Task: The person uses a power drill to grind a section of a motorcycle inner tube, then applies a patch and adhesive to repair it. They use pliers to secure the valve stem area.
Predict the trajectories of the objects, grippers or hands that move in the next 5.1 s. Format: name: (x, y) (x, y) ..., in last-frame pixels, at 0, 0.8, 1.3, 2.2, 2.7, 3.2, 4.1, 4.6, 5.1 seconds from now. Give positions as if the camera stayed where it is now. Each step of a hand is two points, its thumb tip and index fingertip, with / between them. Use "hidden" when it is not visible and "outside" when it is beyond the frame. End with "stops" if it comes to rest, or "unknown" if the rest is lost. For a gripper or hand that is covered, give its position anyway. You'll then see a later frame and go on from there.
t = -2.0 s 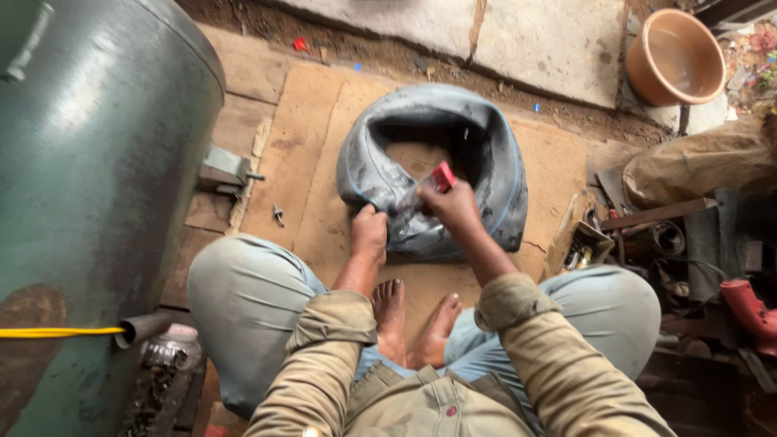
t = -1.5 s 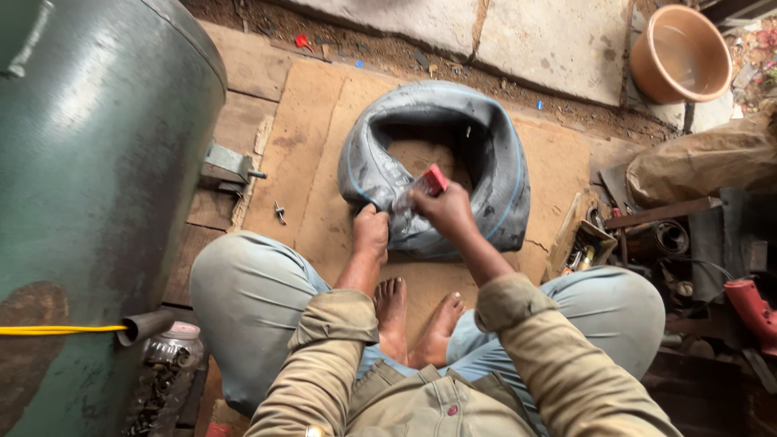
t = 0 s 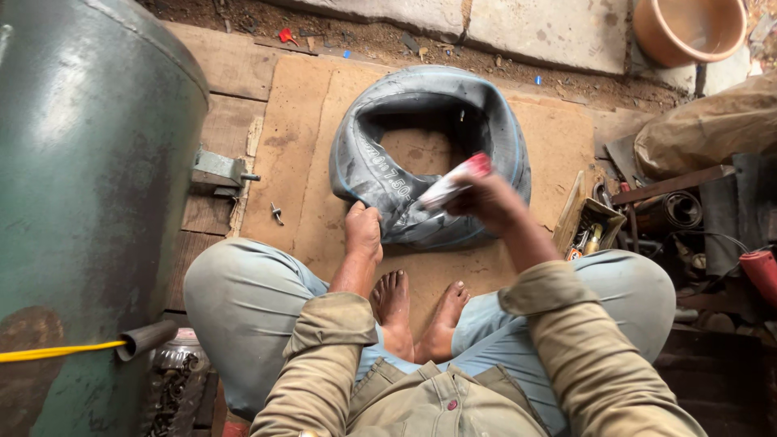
red and white glue tube: (456, 181) (631, 224) (572, 238) (572, 238) (572, 238) (572, 238) hidden hidden hidden
tan plastic box with hinged lid: (588, 226) (588, 226) (588, 226) (588, 226) (588, 226) (588, 226) (620, 224) (613, 215) (613, 215)
left hand: (379, 216)/(382, 205) (481, 192)/(476, 205) (476, 194)/(473, 193) (478, 199)/(472, 200) (485, 200)/(477, 200) (493, 204)/(484, 201) (502, 219)/(494, 210) (458, 201)/(456, 203) (451, 216)/(453, 218)
right hand: (460, 175)/(453, 182) (627, 229)/(636, 231) (607, 229)/(607, 229) (609, 215)/(605, 218) (606, 211)/(605, 217) (635, 204)/(627, 221) (632, 224)/(629, 231) (479, 205)/(469, 205) (465, 204)/(455, 207)

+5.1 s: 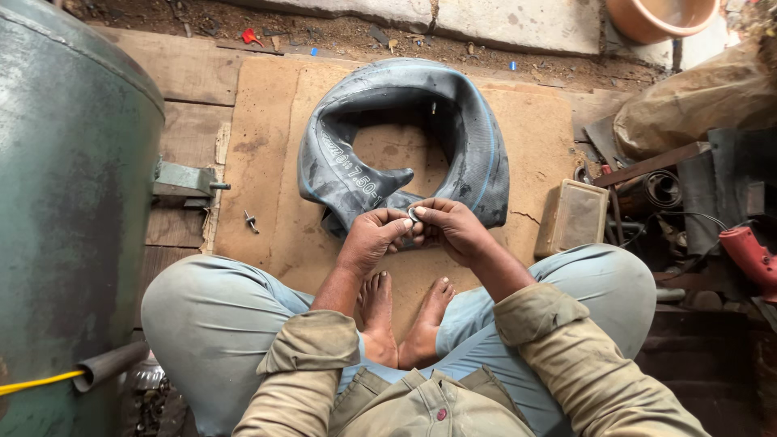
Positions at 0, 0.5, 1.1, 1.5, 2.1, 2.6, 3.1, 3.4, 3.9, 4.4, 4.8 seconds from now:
left hand: (407, 221)/(411, 223) (408, 220)/(410, 219) (404, 217)/(405, 217) (405, 220)/(405, 221) (401, 218)/(404, 219) (411, 222)/(413, 220) (408, 211)/(411, 204) (415, 220)/(416, 205) (416, 220)/(412, 188) stops
right hand: (423, 207)/(413, 210) (421, 207)/(413, 209) (418, 209)/(414, 211) (416, 214)/(412, 216) (555, 155)/(553, 147) (428, 210)/(422, 210) (432, 217)/(428, 200) (428, 226)/(425, 200) (431, 212)/(425, 214) (424, 217)/(422, 218) (429, 212)/(427, 210)

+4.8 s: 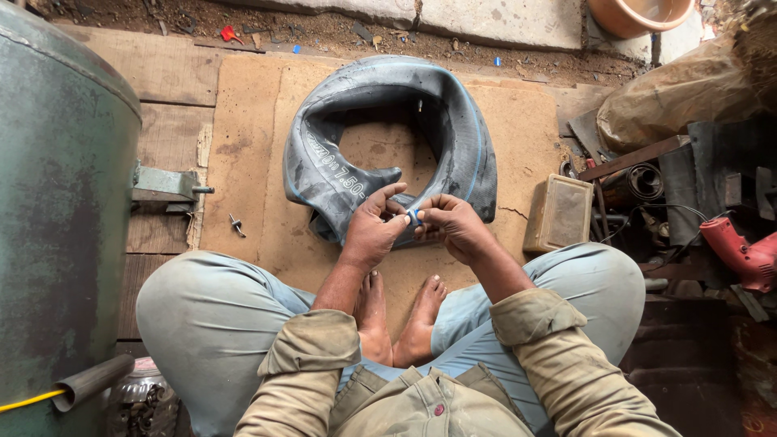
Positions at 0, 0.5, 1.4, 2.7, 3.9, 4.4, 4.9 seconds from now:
black rubber inner tube: (470, 153) (470, 153) (470, 153) (512, 106) (503, 142) (512, 139) (520, 135)
small round repair patch: (414, 217) (414, 217) (411, 178) (395, 128) (401, 208) (396, 204) (389, 209)
blue backing film piece: hidden (408, 217) (203, 186) (229, 216) stops
blue backing film piece: hidden hidden (417, 183) (391, 126) hidden hidden hidden
left hand: (408, 218)/(405, 187) (408, 215)/(408, 185) (272, 185)/(218, 184) (343, 175)/(352, 174) (340, 197)/(351, 191) (345, 196)/(359, 191) (351, 193)/(364, 186)
right hand: (422, 210)/(420, 207) (417, 214)/(412, 209) (423, 173)/(421, 167) (395, 131)/(400, 127) (407, 205)/(406, 199) (406, 203)/(406, 201) (399, 209)/(399, 205)

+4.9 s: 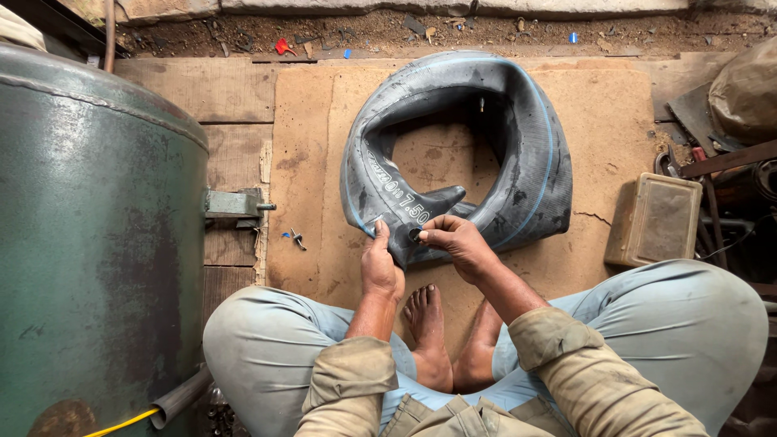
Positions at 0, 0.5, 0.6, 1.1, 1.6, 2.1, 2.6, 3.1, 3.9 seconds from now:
left hand: (377, 222)/(391, 212) (380, 221)/(394, 210) (380, 221)/(394, 211) (380, 221)/(393, 210) (378, 220)/(392, 211) (380, 221)/(394, 211) (405, 232)/(399, 219) (409, 237)/(400, 220) (377, 219)/(390, 215)

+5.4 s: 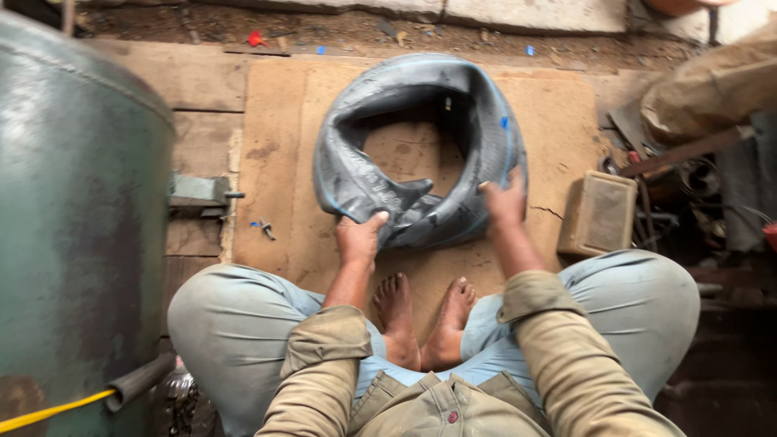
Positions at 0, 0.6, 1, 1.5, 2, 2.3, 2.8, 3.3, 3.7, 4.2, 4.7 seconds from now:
black rubber inner tube: (495, 158) (551, 111) (548, 123) (530, 116) (465, 99) stops
tan plastic box with hinged lid: (600, 214) (600, 214) (600, 214) (600, 214) (600, 214) (600, 214) (600, 214) (593, 199) (554, 173) (529, 164) (529, 164)
left hand: (385, 213)/(373, 203) (346, 133)/(346, 124) (429, 235)/(424, 245) (376, 192)/(374, 191) (352, 190)/(344, 183) (419, 216)/(399, 193) (420, 216)/(399, 191) (415, 218)/(393, 193) (417, 220)/(393, 197) (421, 221)/(398, 197) (417, 214)/(394, 196)
right hand: (481, 181)/(499, 167) (564, 120)/(561, 115) (528, 152)/(569, 128) (428, 222)/(428, 196) (424, 224)/(409, 195) (421, 222)/(412, 204) (424, 220)/(420, 212) (630, 184)/(621, 201) (601, 161)/(586, 165) (586, 217)/(610, 221) (568, 207)/(574, 213)

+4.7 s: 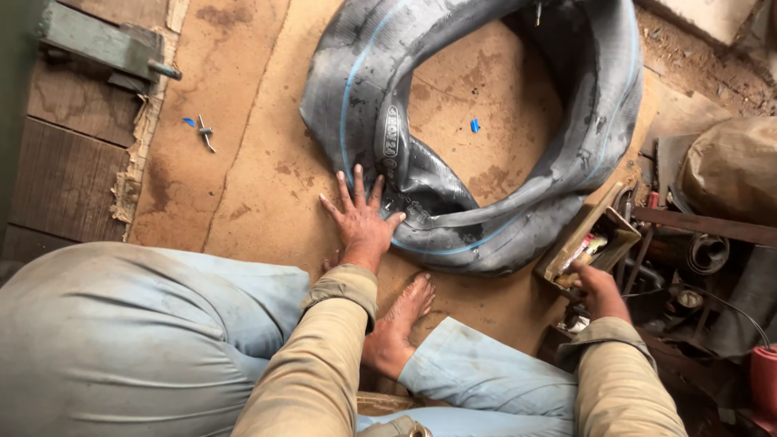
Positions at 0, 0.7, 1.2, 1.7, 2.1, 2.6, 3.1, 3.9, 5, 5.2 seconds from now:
wooden-handled patch roller: (575, 269) (434, 223) (414, 226) (414, 238) (417, 202) (413, 210) (415, 221) (418, 229) (417, 218) (414, 234)
left hand: (402, 216)/(380, 176) (410, 224)/(387, 174) (411, 225)/(388, 175) (411, 226)/(389, 178) (413, 219)/(386, 175) (410, 223)/(384, 175) (409, 229)/(384, 176) (409, 234)/(398, 179) (408, 231)/(390, 176) (407, 232)/(386, 176)
right hand: (568, 261)/(568, 268) (436, 240)/(438, 236) (411, 231)/(424, 223) (407, 228)/(418, 221) (413, 222)/(425, 223) (412, 226)/(427, 226) (410, 229)/(427, 228) (411, 231)/(433, 229) (410, 228)/(431, 227) (410, 240)/(429, 231)

